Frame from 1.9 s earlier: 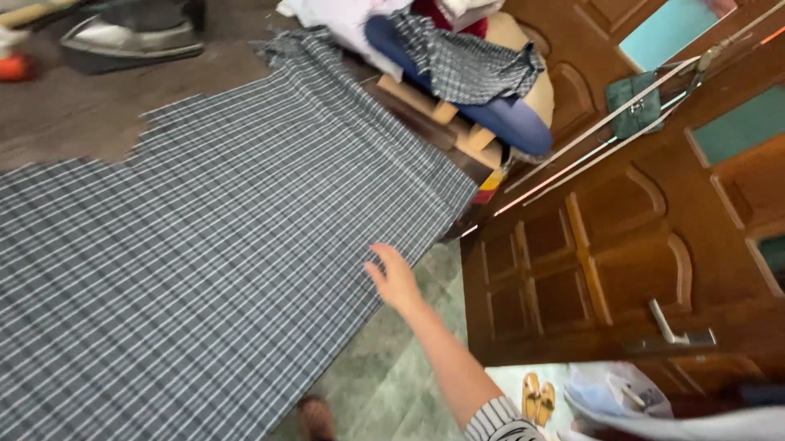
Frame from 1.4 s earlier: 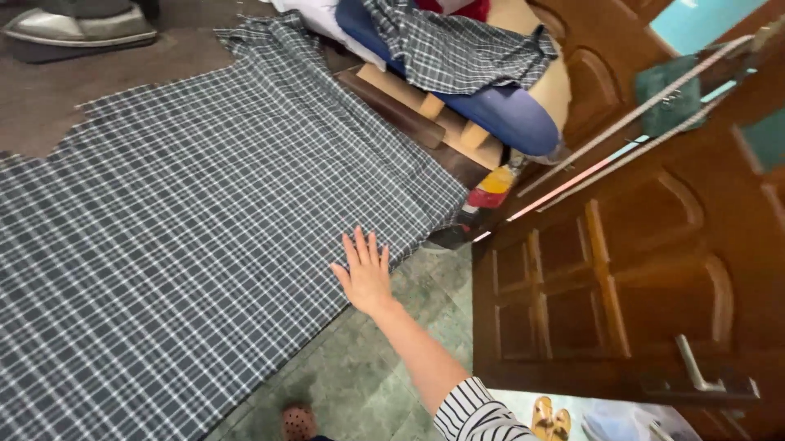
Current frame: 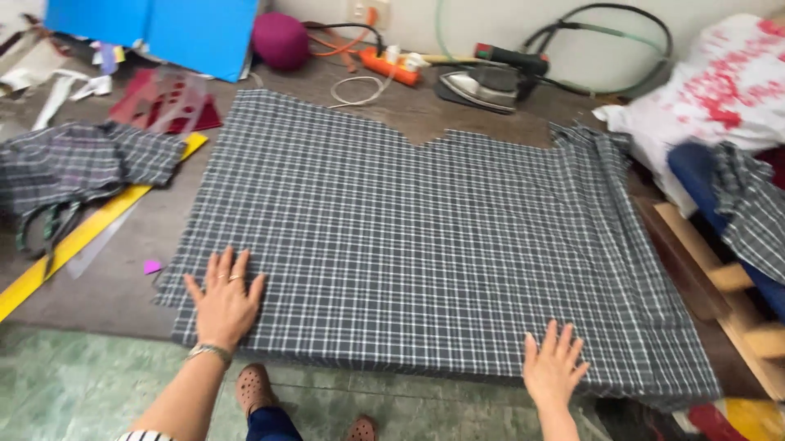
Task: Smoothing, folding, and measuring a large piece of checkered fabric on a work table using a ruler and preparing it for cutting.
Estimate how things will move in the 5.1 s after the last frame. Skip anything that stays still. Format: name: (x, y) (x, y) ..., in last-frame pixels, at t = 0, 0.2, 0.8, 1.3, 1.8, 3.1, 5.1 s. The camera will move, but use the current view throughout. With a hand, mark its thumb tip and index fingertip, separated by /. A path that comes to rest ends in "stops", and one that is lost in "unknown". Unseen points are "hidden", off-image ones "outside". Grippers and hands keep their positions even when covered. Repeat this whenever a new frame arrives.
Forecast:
large gray checkered fabric: (411, 251) (411, 251) (411, 251) (411, 251) (411, 251) (411, 251) (426, 269)
left hand: (264, 274)/(246, 251) (264, 277)/(247, 252) (262, 274)/(244, 256) (262, 274)/(243, 255) (263, 275)/(245, 254) (262, 277)/(245, 252) (242, 383)/(251, 366)
right hand: (531, 337)/(555, 324) (532, 338)/(556, 326) (528, 337)/(554, 324) (529, 338)/(553, 324) (530, 338)/(555, 324) (529, 339)/(554, 324) (595, 420)/(577, 407)

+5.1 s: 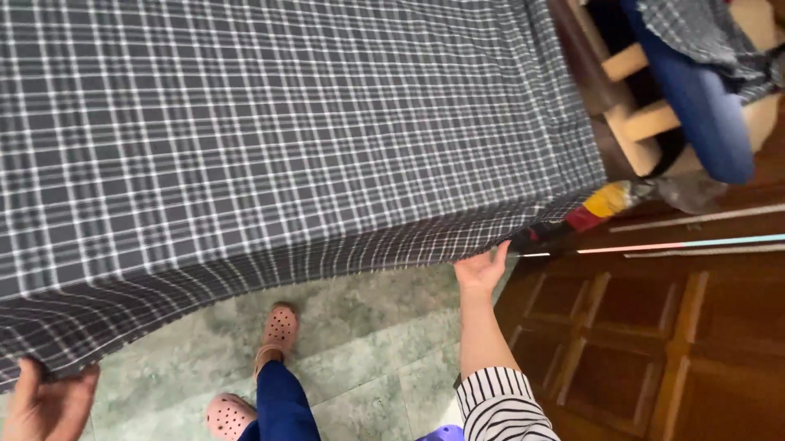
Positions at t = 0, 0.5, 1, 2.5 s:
large gray checkered fabric: (294, 123) (288, 135) (256, 146) outside
right hand: (505, 239)/(484, 232) (560, 248)/(537, 239) (588, 209)/(576, 209) outside/(642, 39)

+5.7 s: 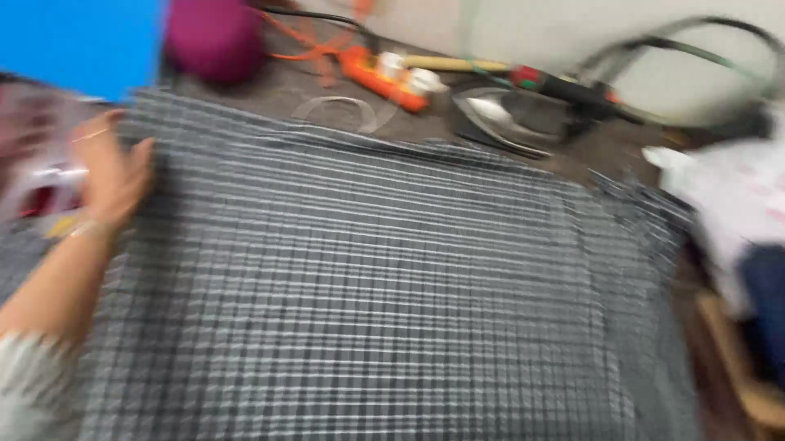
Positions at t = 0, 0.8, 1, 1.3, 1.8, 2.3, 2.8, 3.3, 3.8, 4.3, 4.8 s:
left hand: (149, 142)/(123, 117) (237, 237)/(225, 205) (247, 278)/(240, 240) (315, 381)/(317, 334) outside outside outside outside outside outside outside

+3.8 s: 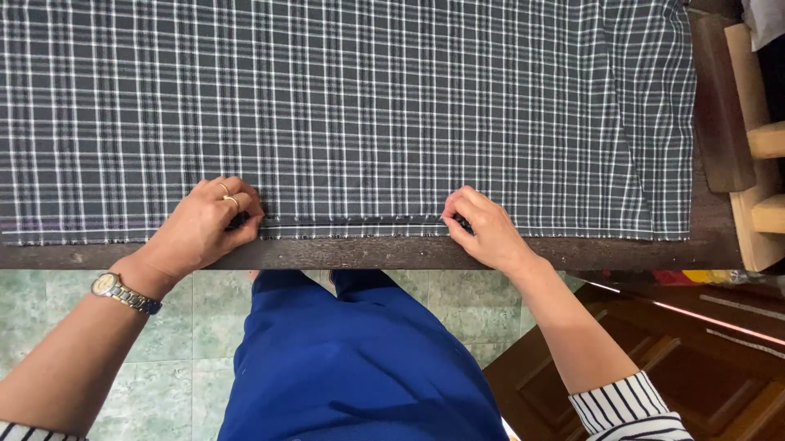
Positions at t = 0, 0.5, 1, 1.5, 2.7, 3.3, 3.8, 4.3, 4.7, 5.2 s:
large gray checkered fabric: (343, 80) (346, 78) (345, 78) (345, 77) (363, 81) (363, 81) (393, 85) (346, 60) (352, 75) (363, 83)
left hand: (266, 223)/(251, 222) (264, 212)/(246, 210) (266, 212)/(246, 209) (266, 213)/(249, 211) (304, 196)/(299, 149) (62, 197)/outside (47, 217)/(14, 219) unknown
right hand: (446, 221)/(448, 222) (447, 210)/(449, 210) (447, 210)/(449, 210) (448, 211)/(451, 210) (418, 190)/(419, 153) (626, 232)/(657, 238) unknown

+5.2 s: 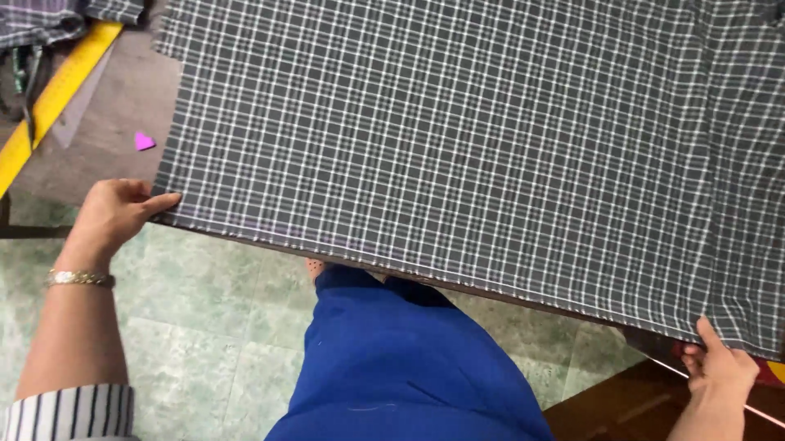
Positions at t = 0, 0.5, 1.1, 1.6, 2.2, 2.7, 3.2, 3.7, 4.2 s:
large gray checkered fabric: (460, 123) (456, 124) (456, 124) (456, 124) (505, 150) (490, 151) (486, 161) (488, 165) (489, 169)
left hand: (179, 199)/(139, 213) (148, 176)/(144, 175) (283, 159)/(283, 112) (394, 213)/(407, 186) (518, 308)/(524, 295) (479, 303)/(490, 280) (481, 302)/(488, 283) (486, 301)/(490, 285) (487, 296)/(492, 286)
right hand: (700, 318)/(716, 346) (738, 345)/(746, 319) (569, 250)/(578, 225) (629, 277)/(627, 256) (610, 326)/(614, 319) (589, 327)/(594, 306) (587, 325)/(590, 307) (580, 323)/(581, 309) (579, 319)/(581, 310)

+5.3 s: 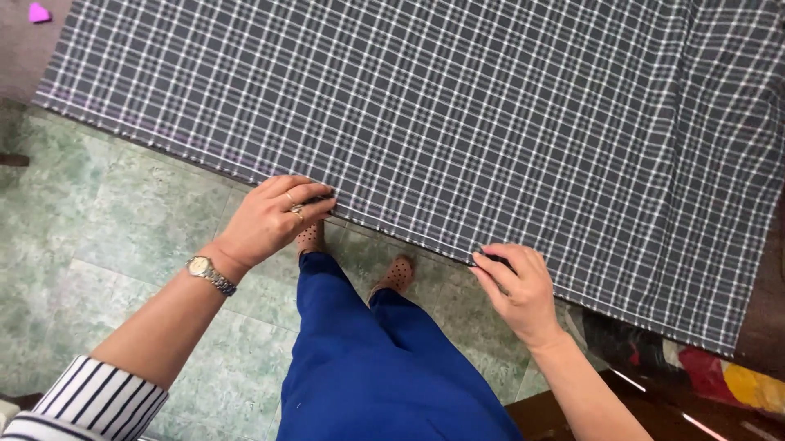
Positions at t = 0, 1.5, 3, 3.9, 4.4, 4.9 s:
large gray checkered fabric: (429, 98) (376, 53) (313, 38) (312, 22) outside outside
left hand: (328, 210)/(332, 205) (225, 175)/(232, 164) (136, 136)/(137, 129) (194, 148)/(201, 143) (91, 118)/(92, 111) (69, 107)/(67, 93)
right hand: (476, 267)/(475, 257) (329, 214)/(327, 198) (325, 203)/(320, 193) (250, 172)/(245, 162) (216, 165)/(211, 151) (221, 165)/(210, 150)

